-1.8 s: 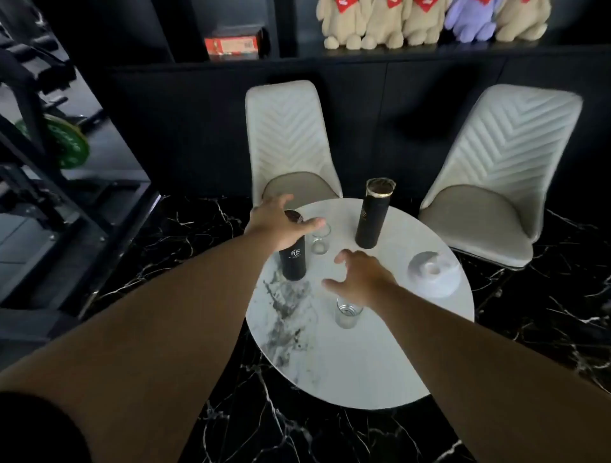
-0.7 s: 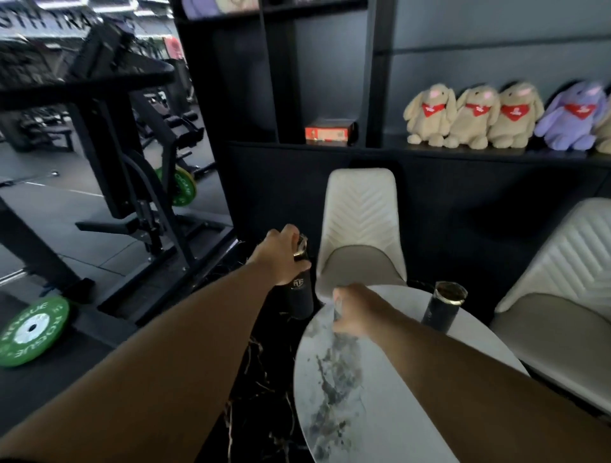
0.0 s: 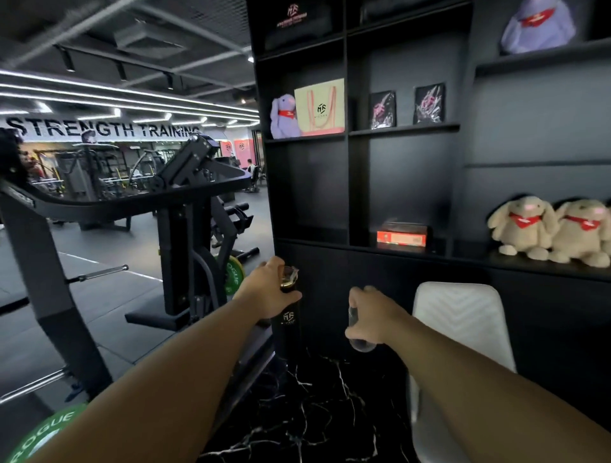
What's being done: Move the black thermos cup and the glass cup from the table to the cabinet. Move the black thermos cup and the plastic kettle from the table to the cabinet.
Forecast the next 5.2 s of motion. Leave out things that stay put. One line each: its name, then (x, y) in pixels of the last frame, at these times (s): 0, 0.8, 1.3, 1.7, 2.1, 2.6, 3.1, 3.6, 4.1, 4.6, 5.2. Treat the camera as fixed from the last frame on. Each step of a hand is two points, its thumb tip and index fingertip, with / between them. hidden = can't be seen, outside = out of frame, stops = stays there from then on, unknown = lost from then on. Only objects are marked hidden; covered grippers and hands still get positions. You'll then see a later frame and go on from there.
black thermos cup with gold lid: (287, 309) (289, 230) (292, 220) (299, 220) stops
small clear glass cup: (360, 331) (321, 229) (313, 222) (315, 222) (319, 225) (324, 228) stops
left hand: (302, 293)/(282, 264) (295, 219)/(283, 207) (296, 211)/(289, 202) (301, 211)/(297, 204) (304, 212)/(299, 206) (302, 212)/(294, 203) (295, 198)/(289, 193) (302, 184)/(302, 184) (363, 204)/(365, 202) (517, 295)/(516, 289) outside
right hand: (349, 333)/(354, 310) (315, 232)/(317, 221) (309, 222)/(312, 215) (312, 221)/(316, 215) (316, 226)/(318, 220) (321, 229)/(324, 223) (316, 207)/(321, 202) (317, 195)/(325, 193) (380, 227)/(393, 225) outside outside

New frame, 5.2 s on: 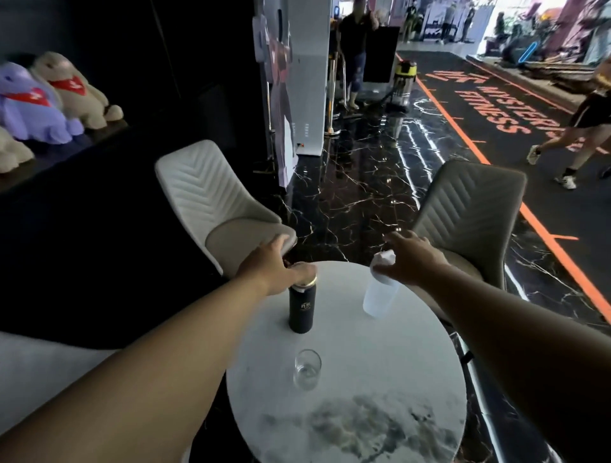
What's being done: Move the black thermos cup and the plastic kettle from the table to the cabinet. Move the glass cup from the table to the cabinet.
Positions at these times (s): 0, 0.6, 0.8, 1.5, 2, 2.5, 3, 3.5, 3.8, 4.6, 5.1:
black thermos cup with gold lid: (303, 299) (311, 294) (314, 295) outside hidden hidden hidden hidden hidden hidden hidden
translucent plastic shaker bottle: (382, 285) (381, 285) (381, 286) (179, 275) hidden hidden hidden hidden hidden hidden hidden
left hand: (317, 267)/(288, 237) (330, 291)/(307, 269) (322, 289)/(307, 274) outside unknown
right hand: (373, 268)/(384, 238) (369, 283)/(373, 253) (371, 289)/(368, 258) (116, 314)/(84, 239) unknown

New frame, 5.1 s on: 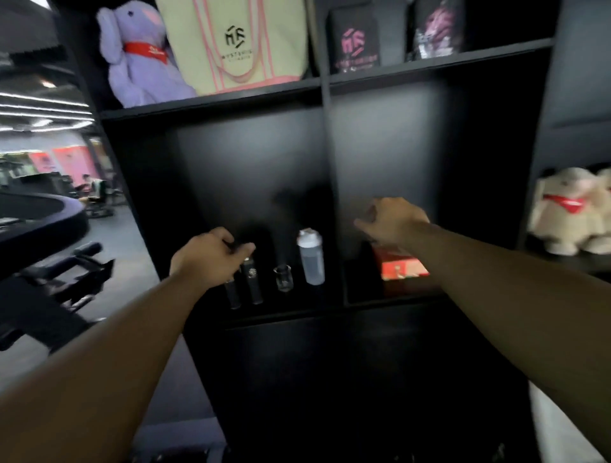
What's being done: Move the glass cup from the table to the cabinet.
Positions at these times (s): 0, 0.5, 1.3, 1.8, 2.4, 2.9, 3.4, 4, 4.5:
small clear glass cup: hidden hidden hidden hidden hidden (565, 330) (304, 293) (297, 277) (300, 282)
left hand: (260, 245)/(238, 245) outside/(603, 312) unknown
right hand: (360, 226)/(372, 222) outside unknown

